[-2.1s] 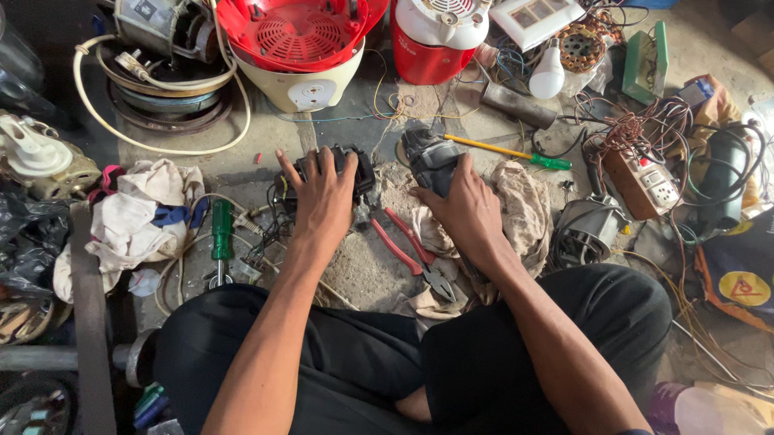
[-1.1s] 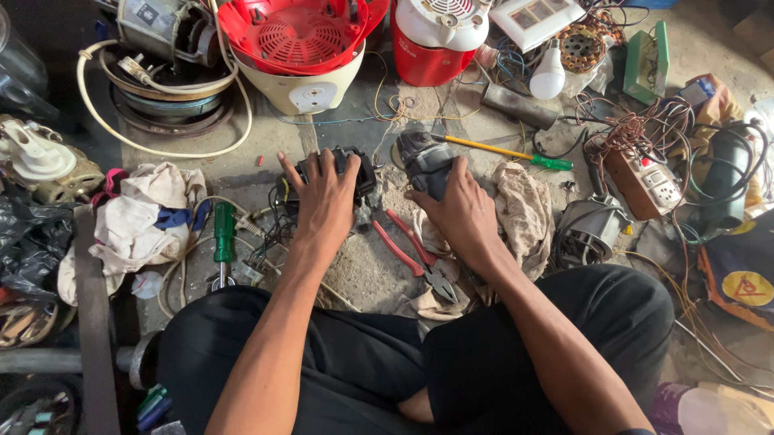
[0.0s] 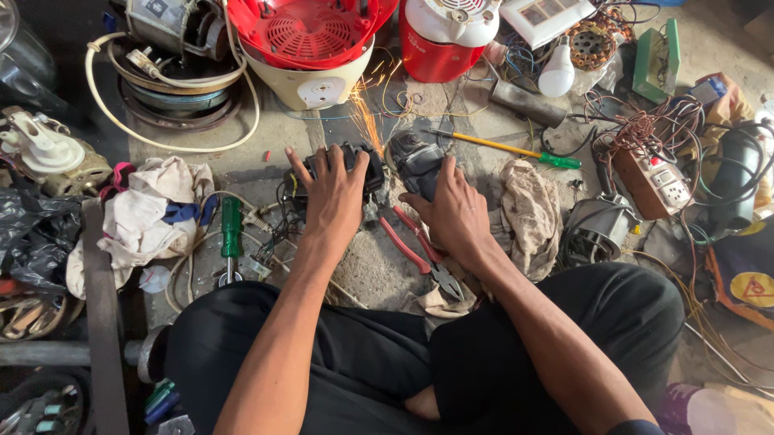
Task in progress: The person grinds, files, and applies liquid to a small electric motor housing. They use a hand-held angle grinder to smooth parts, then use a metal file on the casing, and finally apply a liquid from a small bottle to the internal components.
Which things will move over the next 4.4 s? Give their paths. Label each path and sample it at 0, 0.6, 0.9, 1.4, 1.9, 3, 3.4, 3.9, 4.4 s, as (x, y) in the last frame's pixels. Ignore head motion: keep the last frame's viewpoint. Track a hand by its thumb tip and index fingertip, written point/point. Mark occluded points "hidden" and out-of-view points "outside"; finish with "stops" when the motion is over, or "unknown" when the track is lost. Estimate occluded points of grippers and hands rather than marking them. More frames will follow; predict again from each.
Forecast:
dark grey angle grinder with green disc: (441, 201) (439, 199) (444, 192) (439, 201) (443, 195) (484, 182) (481, 181) (484, 184) (508, 178)
right hand: (403, 199)/(448, 169) (403, 196)/(446, 164) (407, 190)/(454, 157) (400, 198)/(447, 163) (404, 191)/(455, 158) (450, 170)/(499, 153) (446, 169)/(494, 154) (453, 168)/(493, 165) (496, 141)/(494, 160)

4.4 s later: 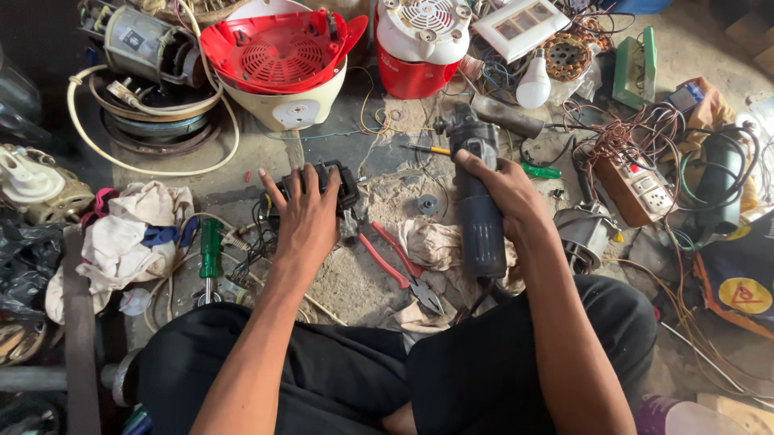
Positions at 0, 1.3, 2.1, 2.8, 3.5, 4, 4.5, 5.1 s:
dark grey angle grinder with green disc: (478, 191) (463, 173) (462, 173) (464, 175) (471, 170) stops
long flat metal file: (79, 338) (79, 338) (79, 338) (79, 338) (84, 326) (36, 309) (377, 195) (402, 195)
left hand: (321, 213)/(331, 168) (501, 209)/(465, 194) (480, 195)/(459, 185) (493, 244)/(469, 211) (117, 326)/(65, 340) (84, 320)/(50, 329) (396, 211)/(374, 205) (349, 210)/(329, 164)
right hand: (463, 155)/(466, 173) (483, 150)/(461, 168) (459, 179)/(472, 183) (468, 178)/(502, 170) (452, 243)/(456, 238) (425, 246)/(420, 231) (408, 286)/(423, 224) (403, 238)/(409, 205)

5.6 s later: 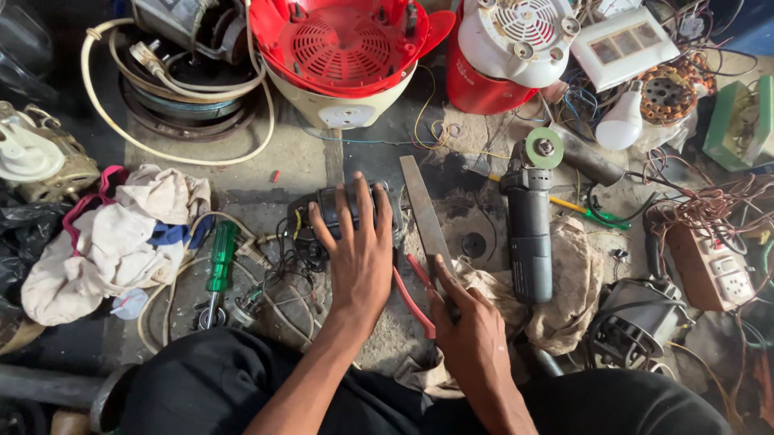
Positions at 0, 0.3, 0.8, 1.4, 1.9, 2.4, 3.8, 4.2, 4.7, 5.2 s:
long flat metal file: (434, 251) (433, 250) (430, 251) (443, 219) (422, 221) (417, 211) (425, 248) (466, 231) (465, 259) (439, 267)
left hand: (375, 240)/(376, 188) (382, 229)/(378, 187) (382, 231)/(380, 189) (384, 238)/(378, 191) (380, 239)/(380, 192) (383, 239)/(381, 194) (382, 243)/(381, 201) stops
right hand: (431, 297)/(438, 252) (429, 294)/(431, 252) (426, 289)/(431, 248) (435, 253)/(442, 215) (414, 248)/(420, 213) (416, 237)/(418, 200) (418, 282)/(426, 241) (455, 266)/(469, 231) (456, 298)/(467, 262) (433, 305)/(440, 262)

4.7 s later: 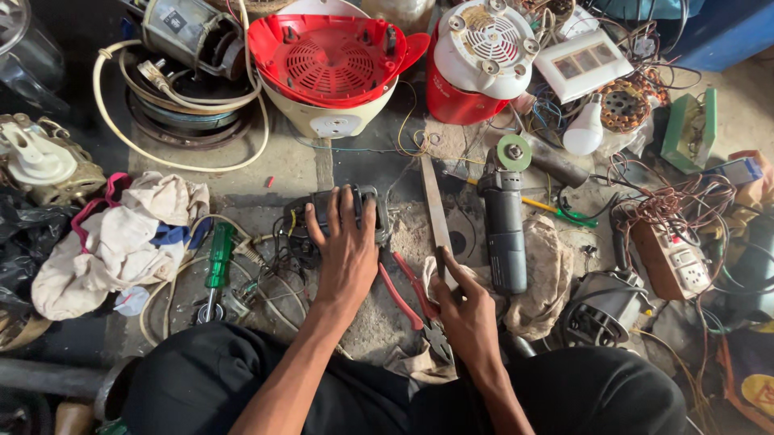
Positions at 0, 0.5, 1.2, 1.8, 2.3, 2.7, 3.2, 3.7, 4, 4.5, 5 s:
long flat metal file: (441, 243) (417, 248) (420, 206) (396, 201) (395, 201) (401, 210) (408, 238) (411, 238) (402, 208) (414, 238) (417, 254)
right hand: (435, 281)/(445, 249) (414, 286)/(420, 247) (413, 246)/(420, 210) (392, 231)/(396, 197) (393, 237)/(396, 198) (396, 231)/(394, 198) (402, 272)/(407, 238) (406, 274)/(411, 237) (398, 232)/(397, 196) (408, 275)/(416, 241) (413, 292)/(416, 249)

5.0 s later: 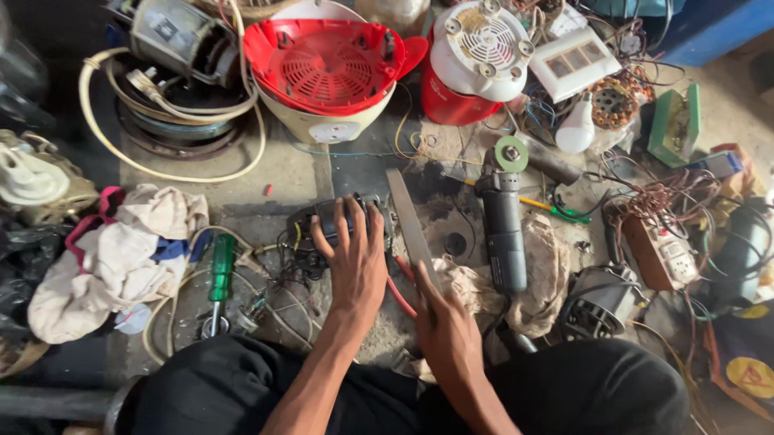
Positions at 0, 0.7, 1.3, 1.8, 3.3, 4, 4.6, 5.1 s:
long flat metal file: (421, 259) (434, 252) (427, 250) (427, 249) (414, 246) (400, 224) (404, 226) (424, 250)
right hand: (419, 297)/(419, 254) (428, 287)/(442, 250) (421, 287)/(435, 240) (418, 285)/(434, 238) (410, 278)/(414, 247) (397, 247)/(399, 216) (404, 259)/(403, 227) (423, 280)/(425, 243)

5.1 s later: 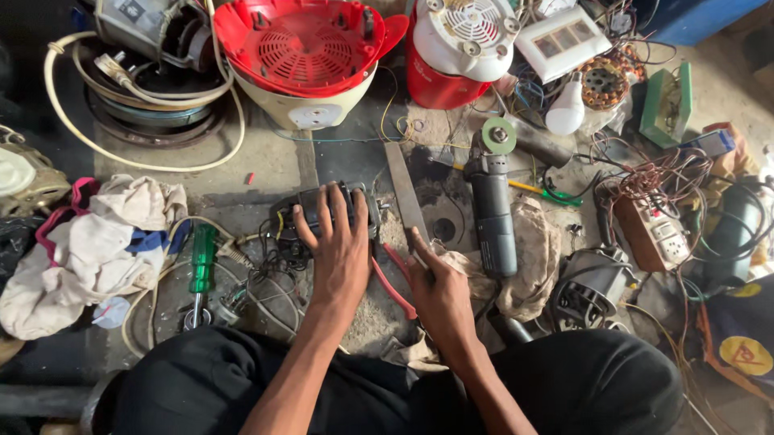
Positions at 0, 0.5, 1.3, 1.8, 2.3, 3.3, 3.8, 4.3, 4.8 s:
long flat metal file: (415, 230) (396, 216) (391, 208) (397, 231) (404, 239) (440, 240) (420, 238) stops
right hand: (414, 259)/(415, 223) (390, 237)/(390, 205) (386, 230)/(386, 199) (389, 254)/(394, 228) (398, 273)/(399, 238) (432, 253)/(439, 220) (410, 269)/(427, 220) stops

